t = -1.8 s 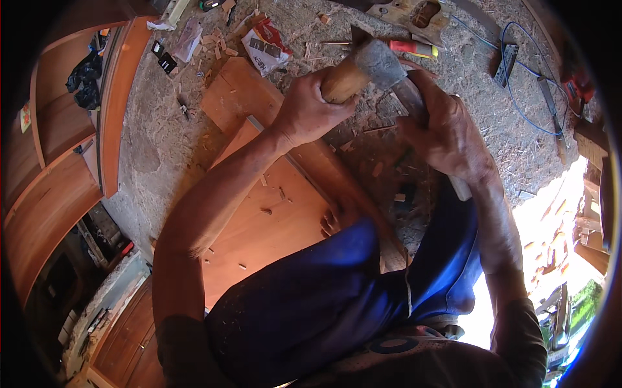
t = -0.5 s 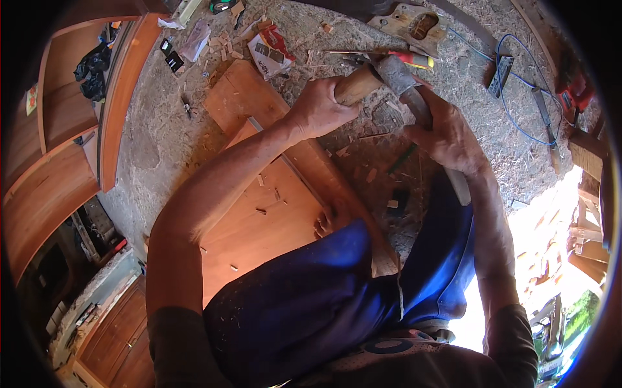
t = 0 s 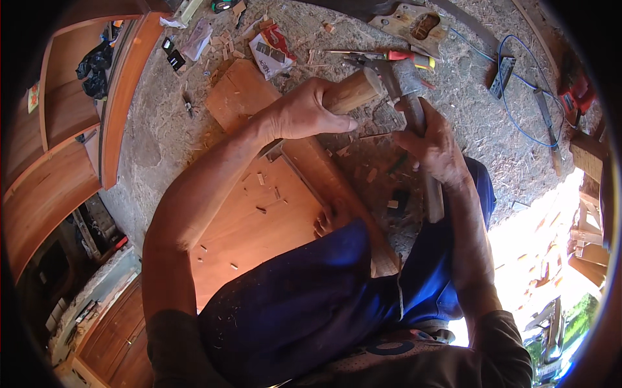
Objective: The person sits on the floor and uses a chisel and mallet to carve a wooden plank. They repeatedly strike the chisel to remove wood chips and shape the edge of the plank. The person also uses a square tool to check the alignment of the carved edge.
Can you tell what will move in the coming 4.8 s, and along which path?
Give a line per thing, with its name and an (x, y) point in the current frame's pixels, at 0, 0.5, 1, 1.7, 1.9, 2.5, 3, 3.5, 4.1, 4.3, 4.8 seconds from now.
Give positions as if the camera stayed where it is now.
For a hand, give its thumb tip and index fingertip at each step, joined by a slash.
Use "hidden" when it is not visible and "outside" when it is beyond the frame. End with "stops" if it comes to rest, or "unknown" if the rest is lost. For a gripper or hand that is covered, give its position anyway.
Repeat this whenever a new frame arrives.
wooden-handled chisel: (345, 95) (335, 83) (327, 80) (345, 75) (337, 77) (350, 80) (339, 70) (333, 76) (349, 87) (370, 108) (241, 153)
hatchet with wooden handle: (414, 114) (417, 113) (446, 97) (432, 84) (423, 90) (411, 101) (410, 109) (433, 89) (406, 109) (417, 114) (415, 126)
left hand: (354, 127)/(346, 120) (349, 101)/(339, 96) (342, 98)/(338, 90) (351, 96)/(341, 84) (351, 98)/(340, 85) (360, 101)/(348, 92) (355, 94)/(342, 85) (343, 97)/(337, 86) (357, 107)/(347, 100) (364, 134)/(351, 130) (269, 150)/(257, 134)
right hand: (399, 135)/(401, 111) (400, 131)/(402, 107) (416, 114)/(419, 81) (399, 113)/(401, 82) (404, 112)/(406, 80) (399, 121)/(401, 89) (391, 126)/(395, 101) (407, 103)/(411, 76) (393, 126)/(395, 97) (400, 129)/(405, 109) (398, 141)/(404, 116)

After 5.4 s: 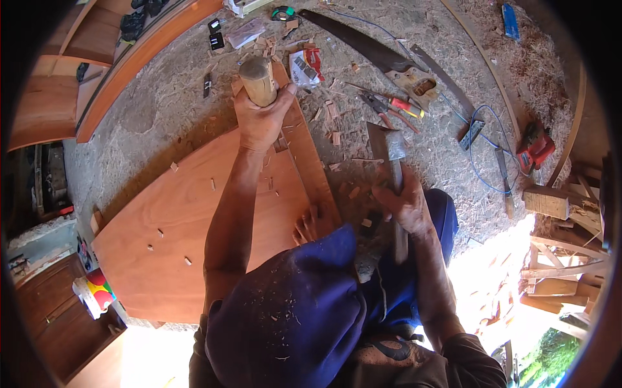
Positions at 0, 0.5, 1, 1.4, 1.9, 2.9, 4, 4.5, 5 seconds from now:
wooden-handled chisel: (259, 87) (278, 118) (349, 132) stops
hatchet with wooden handle: (396, 177) (345, 141) (383, 132) (390, 141) stops
small black cabinet lock: (370, 222) (370, 222) (370, 222) hidden hidden (275, 149) (278, 147) (274, 146) (274, 143)
left hand: (287, 87)/(275, 87) (279, 92)/(297, 96) (222, 166)/(201, 158) (265, 143)/(249, 126) (259, 151)/(251, 136) (275, 165)/(264, 135) (280, 165)/(262, 139) stops
right hand: (376, 190)/(381, 174) (322, 155)/(332, 131) (379, 150)/(384, 130) (361, 211)/(349, 203) (354, 200)/(351, 193) (298, 161)/(298, 148) (291, 156)/(289, 142) (284, 169)/(281, 151) (279, 173)/(274, 152)

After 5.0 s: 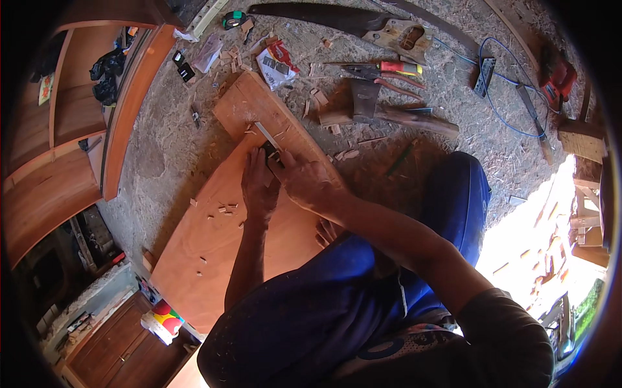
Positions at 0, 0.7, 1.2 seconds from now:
right hand: (287, 182)/(275, 163) (298, 180)/(278, 162) (297, 172)/(285, 161)

